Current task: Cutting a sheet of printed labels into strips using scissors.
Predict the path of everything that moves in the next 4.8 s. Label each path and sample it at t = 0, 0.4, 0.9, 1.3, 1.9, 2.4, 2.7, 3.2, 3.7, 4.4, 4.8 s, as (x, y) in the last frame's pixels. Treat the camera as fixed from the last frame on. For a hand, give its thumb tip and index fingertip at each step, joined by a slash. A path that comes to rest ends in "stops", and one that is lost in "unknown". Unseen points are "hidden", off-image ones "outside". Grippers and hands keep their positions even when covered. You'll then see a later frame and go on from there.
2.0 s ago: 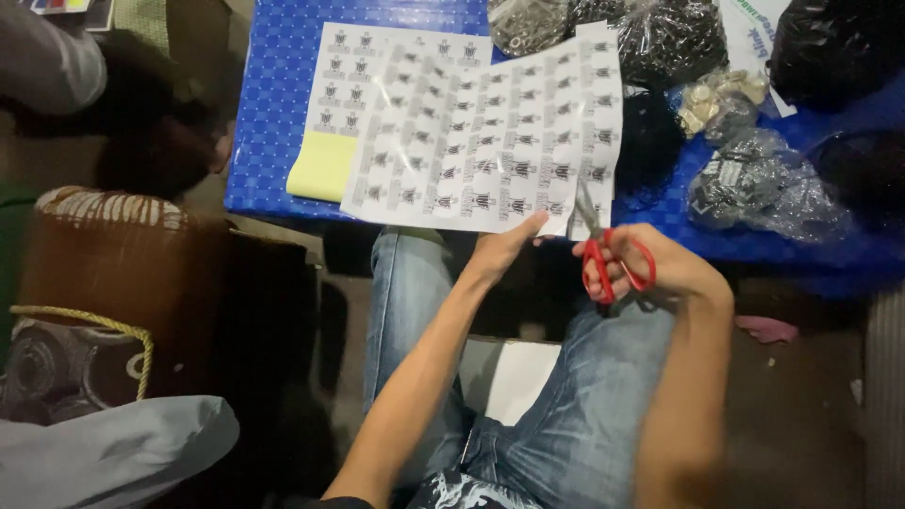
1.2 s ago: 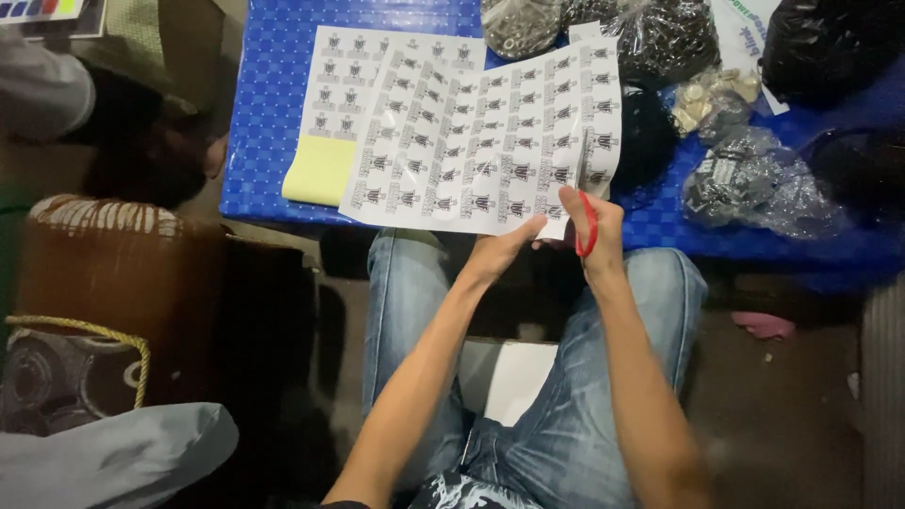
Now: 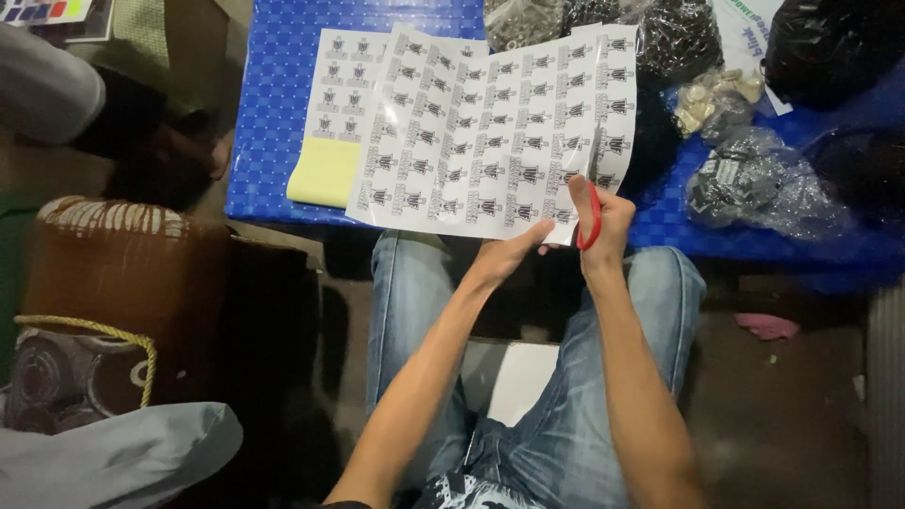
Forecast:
glossy printed label sheet: (492, 139) (493, 137) (500, 139) (497, 139) (498, 144) (501, 143) (504, 147) (503, 143) (509, 144) (517, 129) (515, 129)
red-handled scissors: (591, 189) (593, 186) (604, 181) (599, 180) (604, 174) (605, 171) (610, 169) (608, 164) (617, 157) (610, 154) (614, 150)
left hand: (559, 217)/(555, 223) (561, 221)/(556, 228) (580, 220)/(564, 233) (571, 222)/(562, 236) (573, 226)/(566, 242) (571, 236)/(560, 253) (575, 240)/(565, 253) (572, 239)/(562, 253) (579, 242)/(562, 255) (537, 220)/(521, 199) (535, 222)/(519, 200)
right hand: (562, 165)/(568, 228) (565, 167)/(572, 225) (569, 160)/(584, 223) (576, 164)/(583, 221) (578, 157)/(585, 212) (575, 155)/(590, 217) (583, 154)/(597, 216) (578, 150)/(593, 213) (591, 142)/(599, 202) (578, 143)/(588, 192) (586, 137)/(593, 189)

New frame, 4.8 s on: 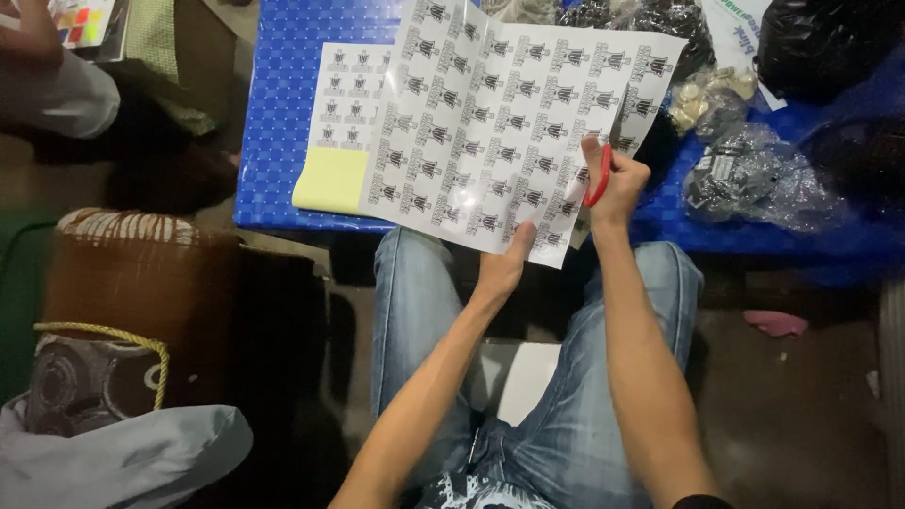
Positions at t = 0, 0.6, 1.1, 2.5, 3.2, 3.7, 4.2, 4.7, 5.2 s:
glossy printed label sheet: (509, 130) (506, 132) (501, 132) (495, 144) (498, 141) (495, 132) (491, 130) (482, 143) (479, 141)
red-handled scissors: (608, 147) (614, 136) (612, 129) (613, 132) (621, 125) (616, 114) (612, 106) (615, 96) (597, 131)
left hand: (531, 219)/(516, 198) (533, 217)/(519, 208) (534, 225)/(519, 211) (534, 219)/(508, 223) (527, 231)/(507, 214) (528, 226)/(511, 210) (527, 222)/(513, 214) (525, 227)/(507, 223) (521, 207)/(504, 199)
right hand: (580, 135)/(589, 186) (585, 121)/(590, 174) (580, 116)/(591, 171) (585, 120)/(599, 166) (595, 114)/(599, 161) (585, 102)/(592, 145) (587, 98)/(594, 137) (591, 87)/(598, 127) (560, 153)/(575, 147)

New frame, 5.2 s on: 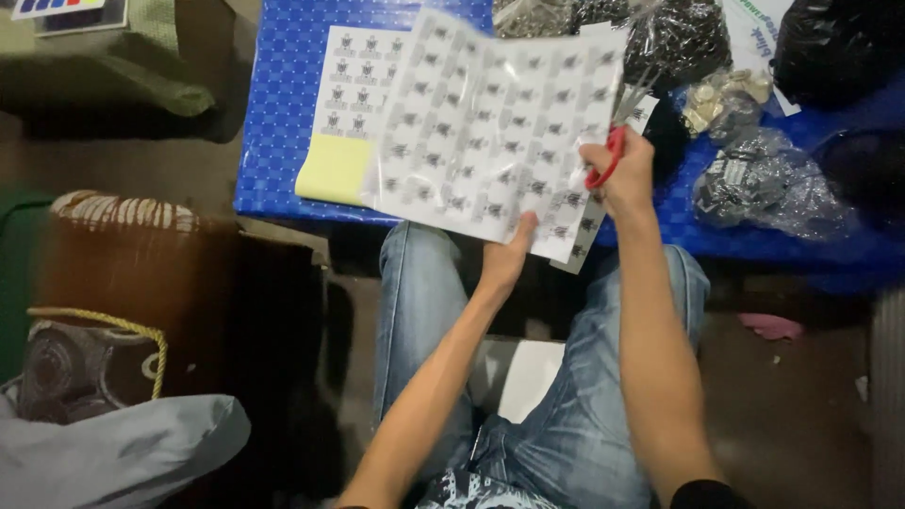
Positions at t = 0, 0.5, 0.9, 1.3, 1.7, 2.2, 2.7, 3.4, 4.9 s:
glossy printed label sheet: (495, 136) (521, 140) (519, 129) (534, 92) (497, 106) (483, 81) (500, 75) (491, 75) (487, 82)
red-handled scissors: (617, 130) (636, 148) (622, 162) (644, 144) (617, 156) (575, 237) (572, 225) stops
left hand: (537, 206)/(517, 196) (522, 200)/(503, 185) (524, 194)/(503, 199) (554, 181)/(524, 170) (539, 169)/(520, 184) (543, 155)/(524, 196) (553, 165)/(540, 202) (554, 170)/(531, 187) (541, 177)/(519, 186)
right hand: (577, 151)/(593, 145) (582, 166)/(609, 149) (572, 177)/(593, 169) (598, 150)/(618, 150) (571, 167)/(595, 166) (549, 228)/(558, 224) (544, 219)/(540, 243) (548, 222)/(545, 232) (550, 219)/(547, 232)

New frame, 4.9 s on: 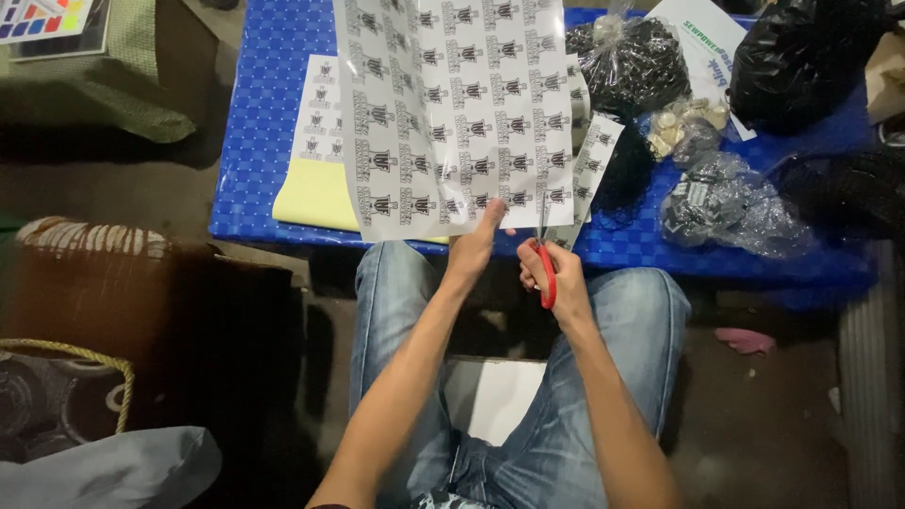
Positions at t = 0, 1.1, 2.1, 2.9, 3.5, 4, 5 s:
glossy printed label sheet: (455, 113) (456, 114) (473, 130) (482, 129) (485, 132) (490, 135) (494, 136)
red-handled scissors: (543, 249) (541, 248) (545, 248) (552, 244) (553, 239) (558, 235) (562, 229)
left hand: (509, 204)/(491, 211) (521, 184)/(504, 218) (524, 192)/(490, 197) (530, 209)/(498, 205) (536, 199)/(507, 212) (535, 208)/(511, 207) (541, 208)/(521, 206)
right hand: (520, 243)/(518, 256) (518, 250)/(525, 267) (519, 243)/(524, 267) (526, 241)/(536, 272) (529, 229)/(529, 253) (539, 221)/(540, 262) (537, 217)/(544, 256)

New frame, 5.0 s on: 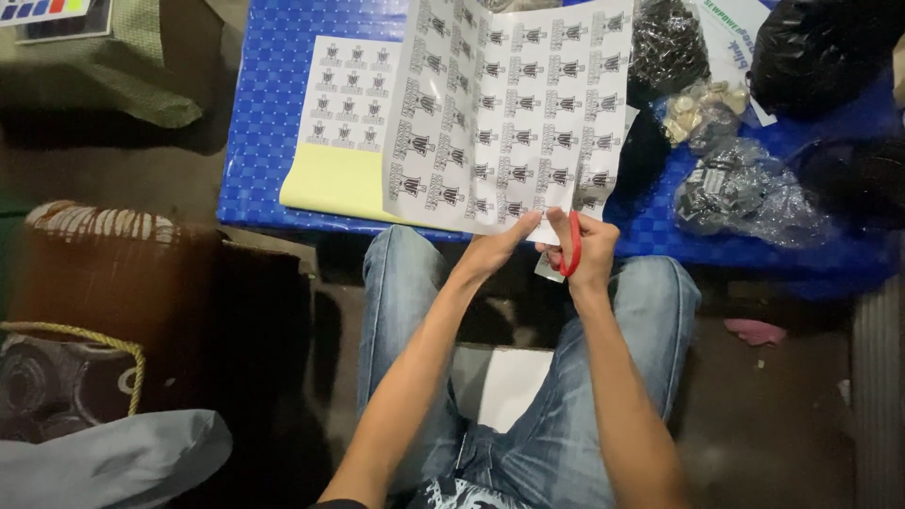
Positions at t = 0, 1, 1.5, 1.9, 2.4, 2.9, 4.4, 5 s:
glossy printed label sheet: (506, 119) (513, 121) (519, 125) (519, 131) (523, 134) (522, 137) (500, 139) (498, 123)
red-handled scissors: (574, 216) (581, 206) (588, 201) (590, 198) (594, 190) (593, 185) (571, 256) (581, 213)
left hand: (554, 194)/(533, 192) (564, 187)/(545, 202) (578, 211)/(556, 222) (569, 205)/(550, 213) (574, 211)/(557, 224) (574, 228)/(561, 221) (509, 203)/(485, 193) (505, 204)/(492, 194)
right hand: (548, 204)/(555, 244) (544, 188)/(560, 244) (555, 182)/(570, 237) (561, 183)/(570, 235) (568, 177)/(577, 223) (570, 177)/(577, 208) (566, 245)/(557, 274) (590, 212)/(565, 236)

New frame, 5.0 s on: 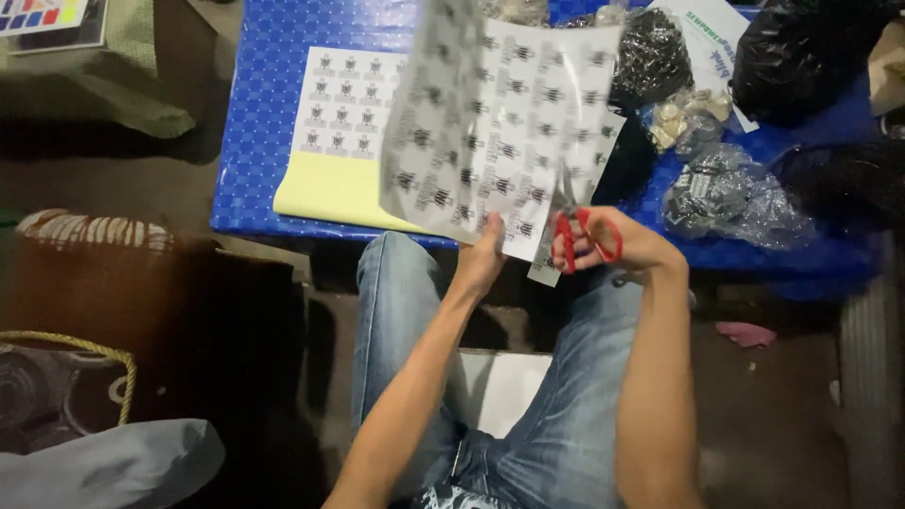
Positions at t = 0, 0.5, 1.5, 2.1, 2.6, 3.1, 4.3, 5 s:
glossy printed label sheet: (492, 130) (489, 130) (502, 133) (501, 133) (502, 139) (501, 142) (500, 161) (490, 171)
red-handled scissors: (574, 216) (572, 180) (568, 172) (570, 171) (571, 165) (588, 161) (593, 179) (581, 185)
left hand: (500, 209)/(487, 200) (512, 208)/(493, 206) (517, 214)/(504, 193) (514, 216)/(510, 194) (520, 213)/(507, 193) (556, 329)/(547, 298) (451, 157)/(454, 129) (427, 184)/(438, 153)
right hand: (583, 214)/(559, 239) (556, 168)/(558, 204) (550, 161)/(558, 206) (554, 160)/(560, 204) (551, 157)/(558, 200) (564, 141)/(573, 191) (568, 161)/(580, 203) (553, 179)/(569, 220)

